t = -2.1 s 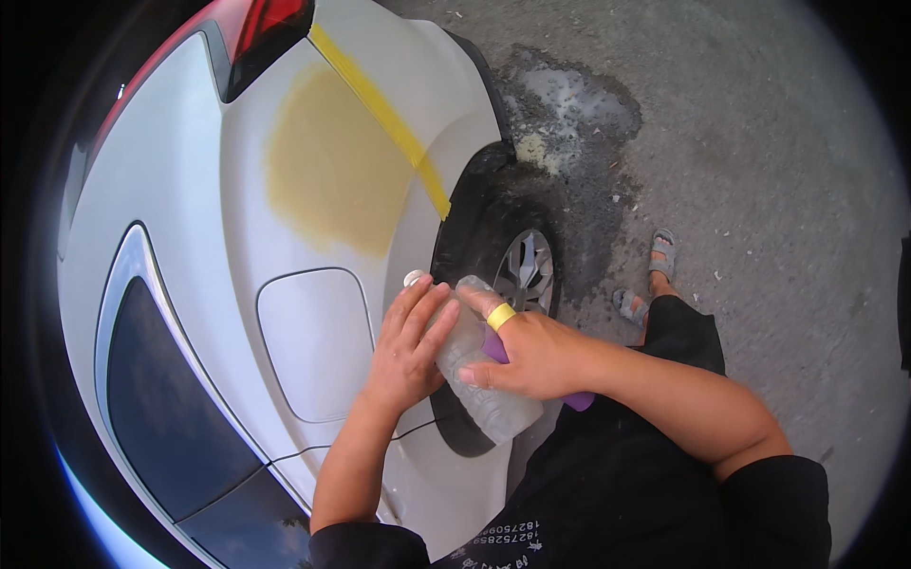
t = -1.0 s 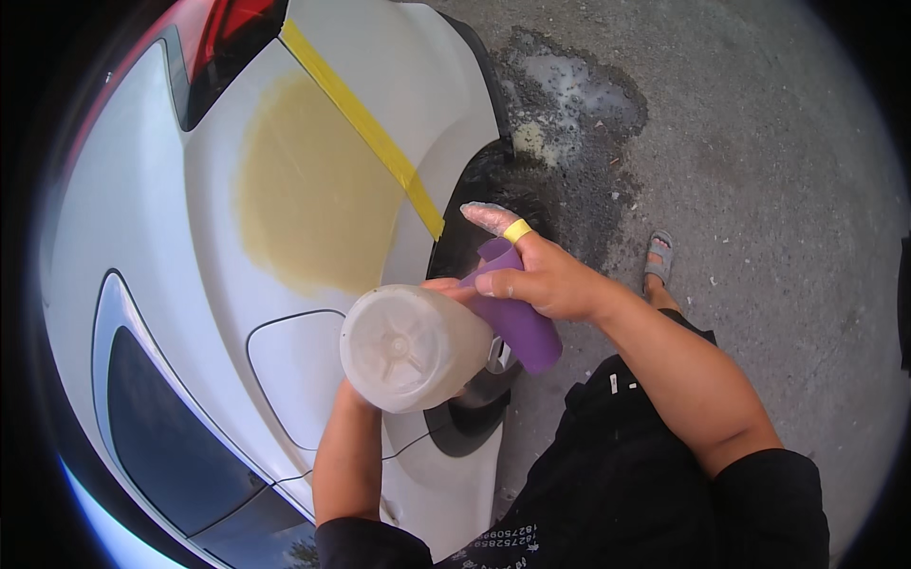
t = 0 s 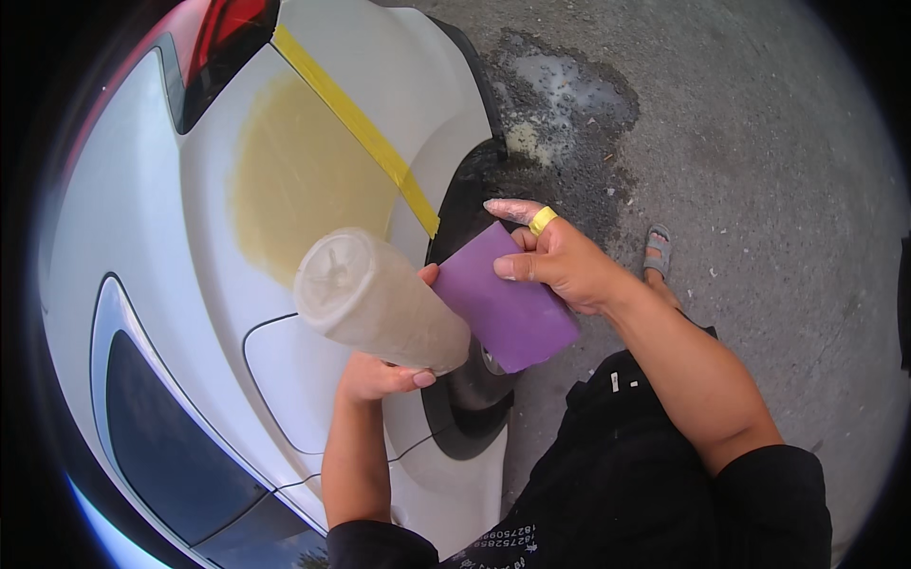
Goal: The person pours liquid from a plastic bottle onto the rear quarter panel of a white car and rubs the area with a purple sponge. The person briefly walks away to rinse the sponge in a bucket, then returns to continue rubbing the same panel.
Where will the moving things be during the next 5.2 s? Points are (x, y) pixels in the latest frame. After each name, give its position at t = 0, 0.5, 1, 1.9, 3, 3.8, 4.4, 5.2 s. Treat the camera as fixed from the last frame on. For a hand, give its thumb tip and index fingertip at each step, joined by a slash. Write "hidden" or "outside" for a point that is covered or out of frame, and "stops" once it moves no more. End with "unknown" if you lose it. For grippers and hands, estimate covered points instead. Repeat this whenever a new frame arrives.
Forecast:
translucent plastic bottle: (382, 306) (351, 306) (238, 337) (163, 320) (172, 353) (176, 347) (178, 360) (185, 358)
purple sanding sponge sheet: (505, 297) (467, 326) (473, 287) (410, 308) (410, 317) (404, 288) (413, 324) (422, 266)
left hand: (428, 377)/(419, 269) (392, 375)/(389, 279) (277, 371)/(241, 272) (152, 360)/(127, 266) (168, 400)/(141, 297) (180, 393)/(141, 290) (188, 402)/(144, 304) (200, 403)/(149, 303)
right hand: (499, 272)/(492, 210) (486, 326)/(477, 259) (488, 301)/(465, 229) (388, 346)/(383, 299) (363, 343)/(388, 286) (356, 291)/(390, 236) (369, 345)/(393, 292) (406, 289)/(414, 229)

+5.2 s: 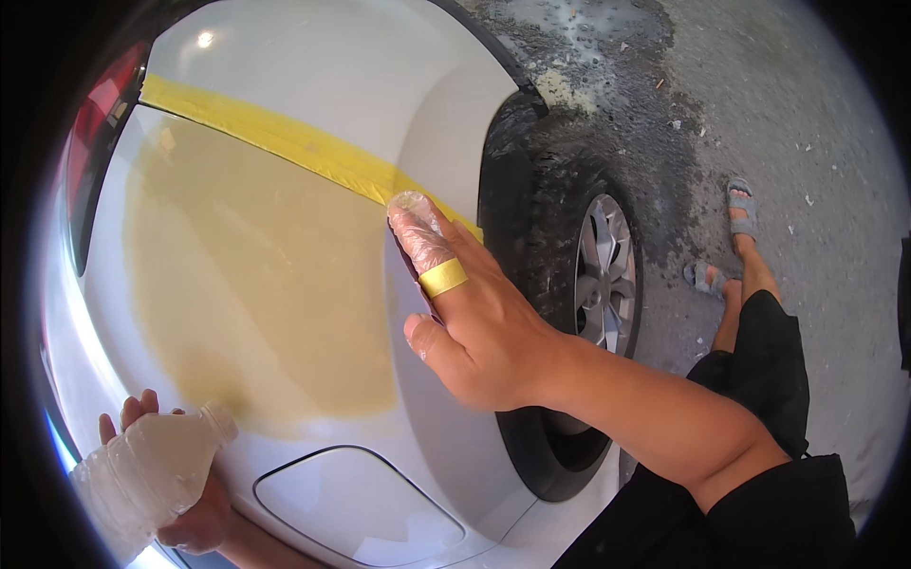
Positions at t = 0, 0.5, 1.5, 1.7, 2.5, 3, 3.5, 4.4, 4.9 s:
purple sanding sponge sheet: (441, 276) (433, 263) (443, 282) (442, 285) (439, 306) (432, 285) (438, 281) (439, 269) (446, 291)
right hand: (425, 322)/(410, 217) (455, 326)/(408, 218) (427, 346)/(398, 239) (410, 340)/(390, 230) (393, 359)/(376, 255) (377, 336)/(374, 230) (387, 335)/(383, 227) (384, 323)/(391, 209) (398, 341)/(397, 233)

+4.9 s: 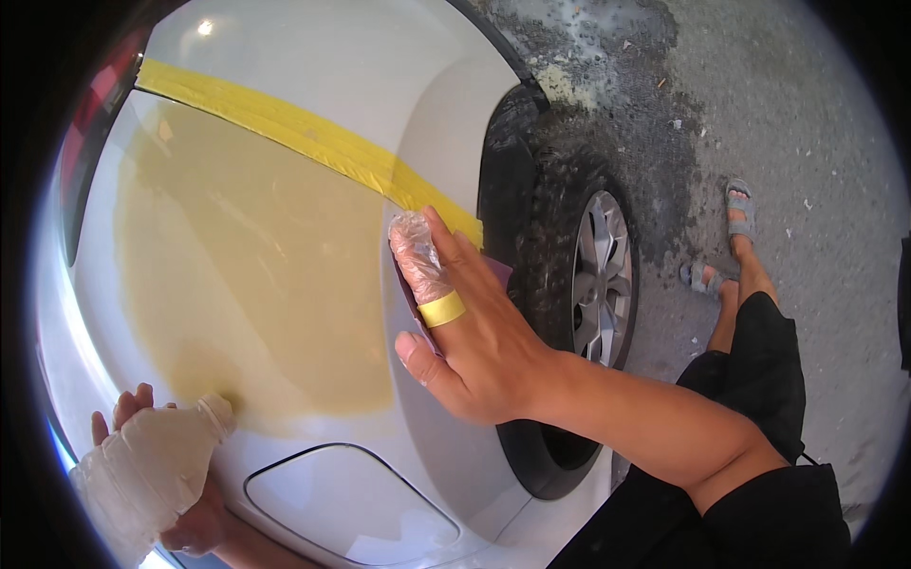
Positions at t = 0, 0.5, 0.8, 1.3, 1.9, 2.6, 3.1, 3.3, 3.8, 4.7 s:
purple sanding sponge sheet: (448, 290) (440, 308) (437, 323) (455, 405) (434, 331) (432, 322) (451, 404) (437, 327) (446, 365) (443, 387)
right hand: (398, 341)/(398, 229) (399, 372)/(381, 262) (409, 395)/(380, 297) (424, 449)/(389, 373) (408, 410)/(377, 325) (405, 385)/(381, 284) (425, 435)/(386, 360) (414, 389)/(382, 297) (420, 409)/(385, 324) (435, 421)/(387, 362)

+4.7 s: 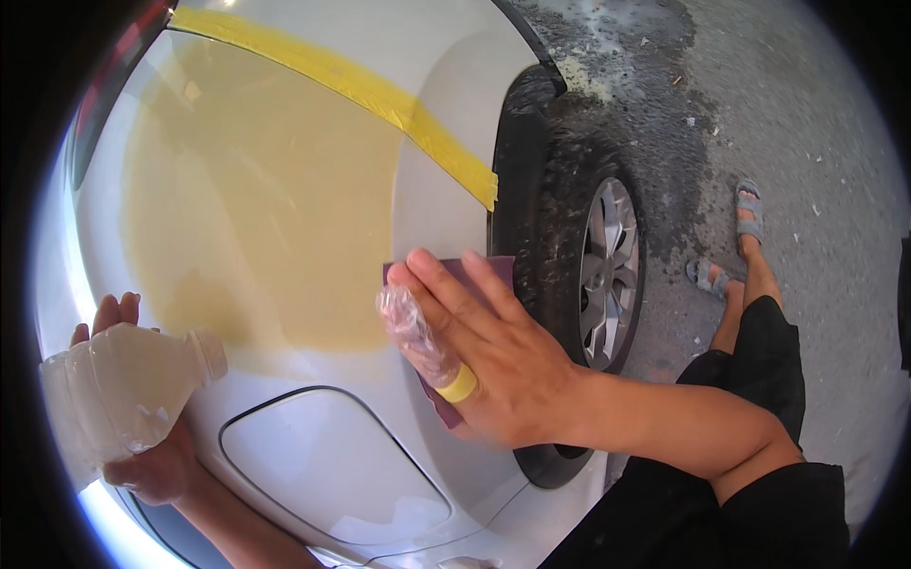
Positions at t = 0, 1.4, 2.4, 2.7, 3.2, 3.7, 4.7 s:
translucent plastic bottle: (122, 393) (124, 373) (123, 397) (124, 395) (125, 392) (117, 393) (524, 515)
purple sanding sponge sheet: (451, 331) (468, 365) (450, 204) (448, 242) (454, 225) (465, 347) (616, 558)
left hand: (105, 469)/(84, 310) (108, 472)/(85, 298) (121, 482)/(96, 317) unknown
right hand: (437, 373)/(395, 294) (449, 429)/(391, 386) (433, 280)/(390, 175) (420, 298)/(384, 190) (423, 283)/(385, 169) (447, 416)/(388, 332) (509, 544)/(544, 360)

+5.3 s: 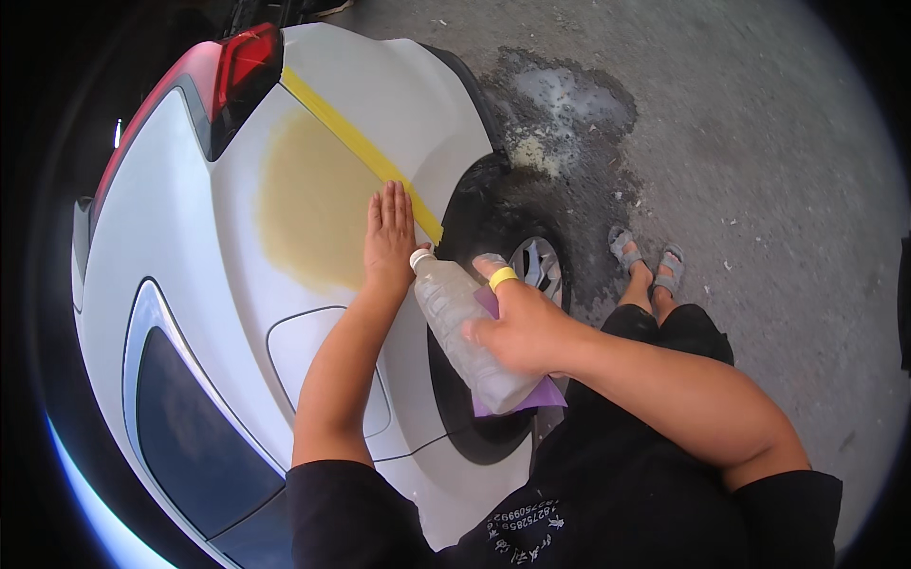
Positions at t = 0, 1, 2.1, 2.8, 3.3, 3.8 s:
translucent plastic bottle: (473, 333) (463, 340) (423, 360) (425, 371) (408, 336) (375, 338)
purple sanding sponge sheet: (515, 367) (506, 375) (480, 395) (472, 411) (452, 386) (422, 389)
left hand: (418, 243)/(406, 196) (423, 312)/(419, 271) (378, 241)/(353, 194) (406, 348)/(391, 307) (318, 170)/(270, 143) (379, 289)/(345, 252)
right hand: (468, 329)/(487, 265) (455, 333)/(474, 273) (426, 357)/(439, 292) (415, 360)/(429, 308) (402, 321)/(422, 273) (369, 319)/(395, 270)

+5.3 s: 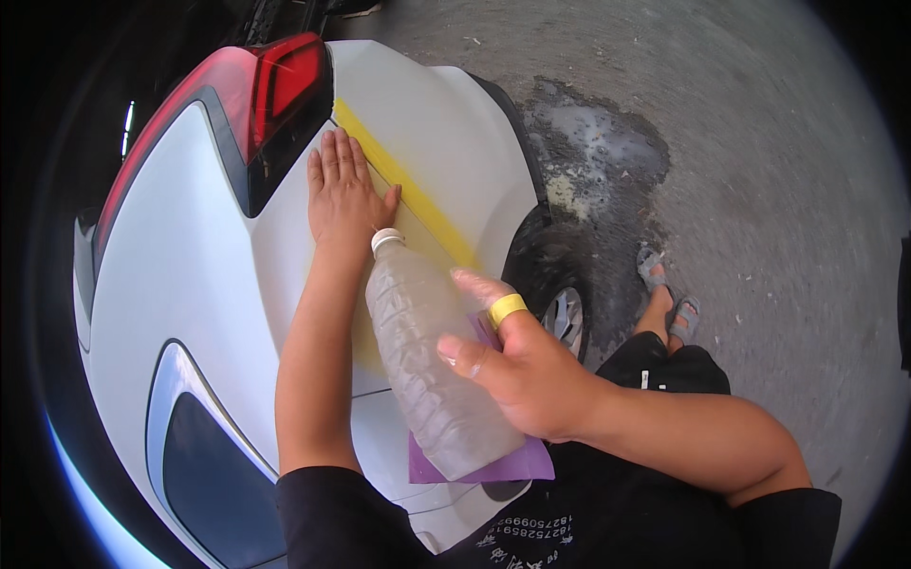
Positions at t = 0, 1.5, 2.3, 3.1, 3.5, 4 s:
translucent plastic bottle: (438, 360) (512, 407) (510, 412) (503, 419) (515, 404) (487, 398)
purple sanding sponge sheet: (481, 424) (555, 452) (556, 461) (552, 464) (561, 453) (540, 447)
left hand: (391, 187)/(348, 140) (462, 316)/(453, 269) (463, 278)/(437, 228) (458, 338)/(453, 295) (468, 305)/(461, 261) (460, 329)/(456, 286)
right hand: (442, 347)/(456, 291) (513, 396)/(524, 347) (513, 409)/(521, 348) (504, 413)/(512, 358) (514, 398)/(523, 347) (487, 389)/(497, 336)

